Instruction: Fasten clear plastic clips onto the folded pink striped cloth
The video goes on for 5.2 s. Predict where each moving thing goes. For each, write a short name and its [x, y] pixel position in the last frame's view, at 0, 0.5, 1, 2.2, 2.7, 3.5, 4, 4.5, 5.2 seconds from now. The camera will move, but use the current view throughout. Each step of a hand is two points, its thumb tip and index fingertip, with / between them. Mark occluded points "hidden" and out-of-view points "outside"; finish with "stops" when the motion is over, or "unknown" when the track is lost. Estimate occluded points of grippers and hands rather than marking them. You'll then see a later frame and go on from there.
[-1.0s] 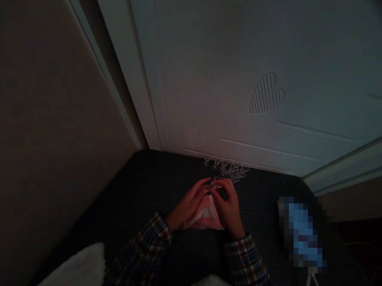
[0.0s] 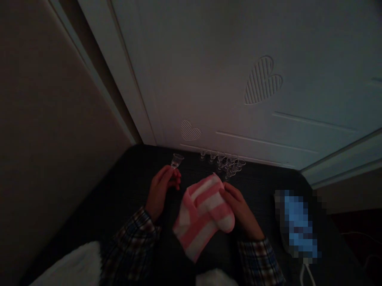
pink and white striped cloth: [203, 213] [206, 210] [211, 209] [215, 201] [206, 204] [213, 204] stops
small clear stemmed glass: [175, 164] [179, 167] [190, 176] [201, 190] [200, 193] [205, 190] stops
left hand: [175, 171]/[178, 177] [179, 173]/[182, 172] [187, 180]/[188, 183] [199, 195]/[200, 192] [198, 192]/[190, 204] [202, 195]/[199, 201] [203, 195]/[203, 186] [199, 190]/[201, 184] [198, 189]/[202, 182]
right hand: [223, 191]/[218, 195] [193, 219]/[195, 227] [213, 200]/[212, 201] [210, 196]/[211, 193] [206, 199]/[203, 197] [210, 197]/[207, 194] [213, 194]/[212, 192] stops

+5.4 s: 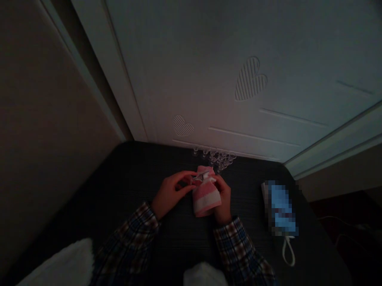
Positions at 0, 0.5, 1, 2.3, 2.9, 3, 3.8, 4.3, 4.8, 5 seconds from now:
left hand: [196, 187]/[197, 175] [191, 180]/[196, 178] [192, 183]/[196, 181] [193, 184]/[195, 181] [193, 184]/[196, 176] [191, 182]/[195, 179] [190, 181]/[194, 182] [193, 183]/[195, 172] [189, 179]/[192, 176] [192, 183]/[192, 168]

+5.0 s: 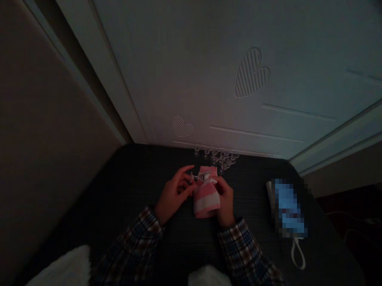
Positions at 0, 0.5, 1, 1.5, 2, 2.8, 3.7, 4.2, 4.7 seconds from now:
left hand: [196, 184]/[195, 168] [192, 181]/[196, 185] [197, 185]/[199, 173] [193, 181]/[196, 172] [193, 181]/[195, 185] [194, 182]/[197, 177] [195, 183]/[196, 171] [192, 180]/[194, 177] [194, 182]/[196, 174]

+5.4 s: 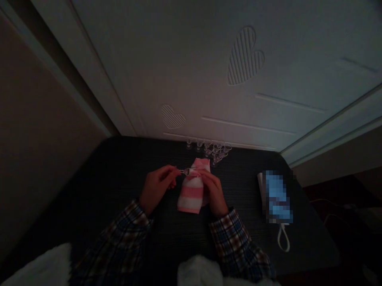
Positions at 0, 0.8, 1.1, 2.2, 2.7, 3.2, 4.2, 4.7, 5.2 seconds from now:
left hand: [180, 171]/[181, 175] [186, 176]/[190, 166] [188, 178]/[190, 167] [182, 172]/[185, 161] [183, 173]/[184, 167] [182, 174]/[182, 181] [187, 177]/[186, 176] [187, 177]/[187, 167] [185, 175]/[186, 170]
right hand: [203, 176]/[195, 172] [201, 177]/[201, 172] [201, 177]/[202, 172] [204, 172]/[197, 169] [201, 174]/[196, 170] [199, 176]/[198, 172] [200, 176]/[205, 165] [200, 175]/[202, 172] [201, 173]/[196, 170]

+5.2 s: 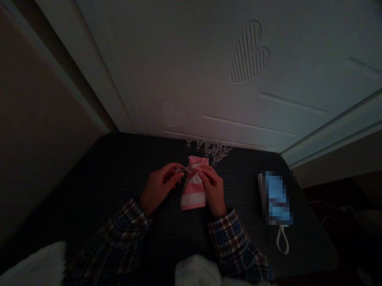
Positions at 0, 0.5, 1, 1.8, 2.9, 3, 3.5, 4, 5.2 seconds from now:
left hand: [184, 175]/[185, 170] [191, 184]/[189, 176] [184, 177]/[188, 170] [181, 172]/[182, 168] [187, 178]/[187, 172] [184, 176]/[185, 173] stops

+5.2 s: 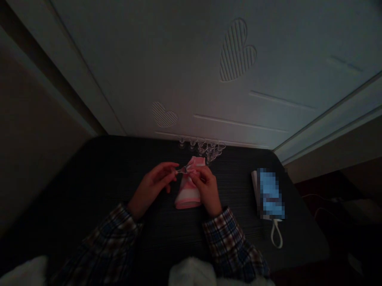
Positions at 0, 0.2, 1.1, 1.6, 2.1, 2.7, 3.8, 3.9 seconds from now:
left hand: [176, 175]/[179, 168] [178, 178]/[181, 171] [170, 170]/[177, 168] [175, 174]/[178, 164] [176, 175]/[180, 167] [178, 178]/[180, 168] [175, 175]/[178, 168] [174, 174]/[177, 168]

